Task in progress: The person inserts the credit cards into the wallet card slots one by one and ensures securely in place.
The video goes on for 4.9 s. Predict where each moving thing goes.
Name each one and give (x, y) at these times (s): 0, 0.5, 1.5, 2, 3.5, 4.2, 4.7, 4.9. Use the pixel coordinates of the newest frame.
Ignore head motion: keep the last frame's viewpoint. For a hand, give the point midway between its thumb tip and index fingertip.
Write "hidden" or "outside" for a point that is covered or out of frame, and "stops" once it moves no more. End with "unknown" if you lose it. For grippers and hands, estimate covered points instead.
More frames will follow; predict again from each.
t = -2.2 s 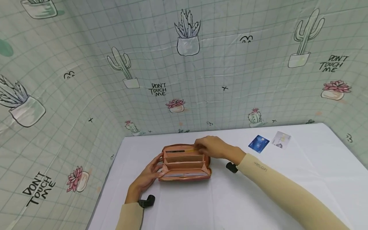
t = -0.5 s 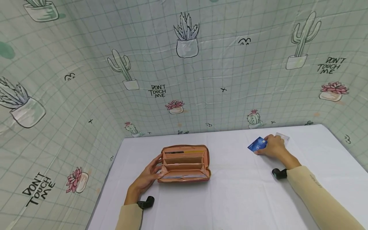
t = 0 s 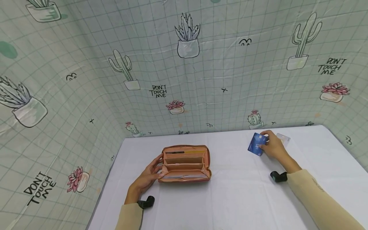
blue credit card: (258, 144) (243, 140) (197, 139) (182, 142) (174, 149) (174, 150) stops
right hand: (261, 140) (247, 134) (201, 131) (185, 134) (173, 143) (173, 146) stops

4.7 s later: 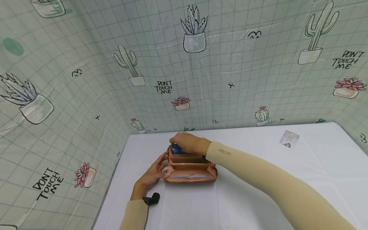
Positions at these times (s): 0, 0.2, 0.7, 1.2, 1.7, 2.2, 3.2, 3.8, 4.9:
right hand: (177, 147) (177, 146) (180, 147) (180, 146) (179, 146) (182, 149) (183, 153) (187, 147) (271, 132)

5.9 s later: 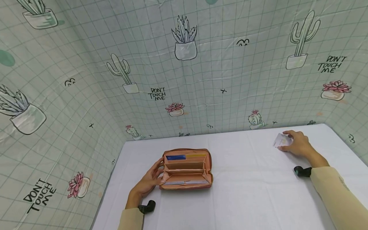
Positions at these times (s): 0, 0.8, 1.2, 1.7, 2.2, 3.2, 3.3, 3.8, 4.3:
silver-white credit card: (282, 141) (280, 142) (265, 140) (242, 139) (221, 140) (198, 148) (198, 148) (196, 149) (196, 151)
right hand: (282, 140) (280, 138) (267, 134) (245, 134) (223, 134) (200, 141) (199, 141) (198, 143) (197, 144)

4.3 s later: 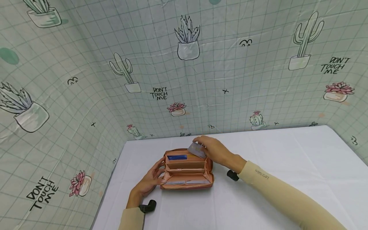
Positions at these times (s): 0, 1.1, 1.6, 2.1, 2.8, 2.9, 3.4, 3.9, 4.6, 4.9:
right hand: (198, 145) (193, 151) (195, 151) (194, 152) (194, 156) stops

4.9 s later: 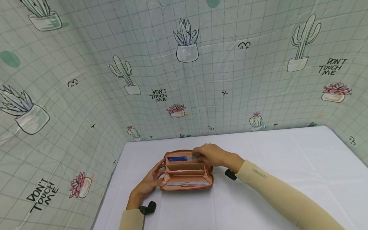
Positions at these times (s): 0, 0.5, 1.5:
right hand: (196, 157) (204, 154) unknown

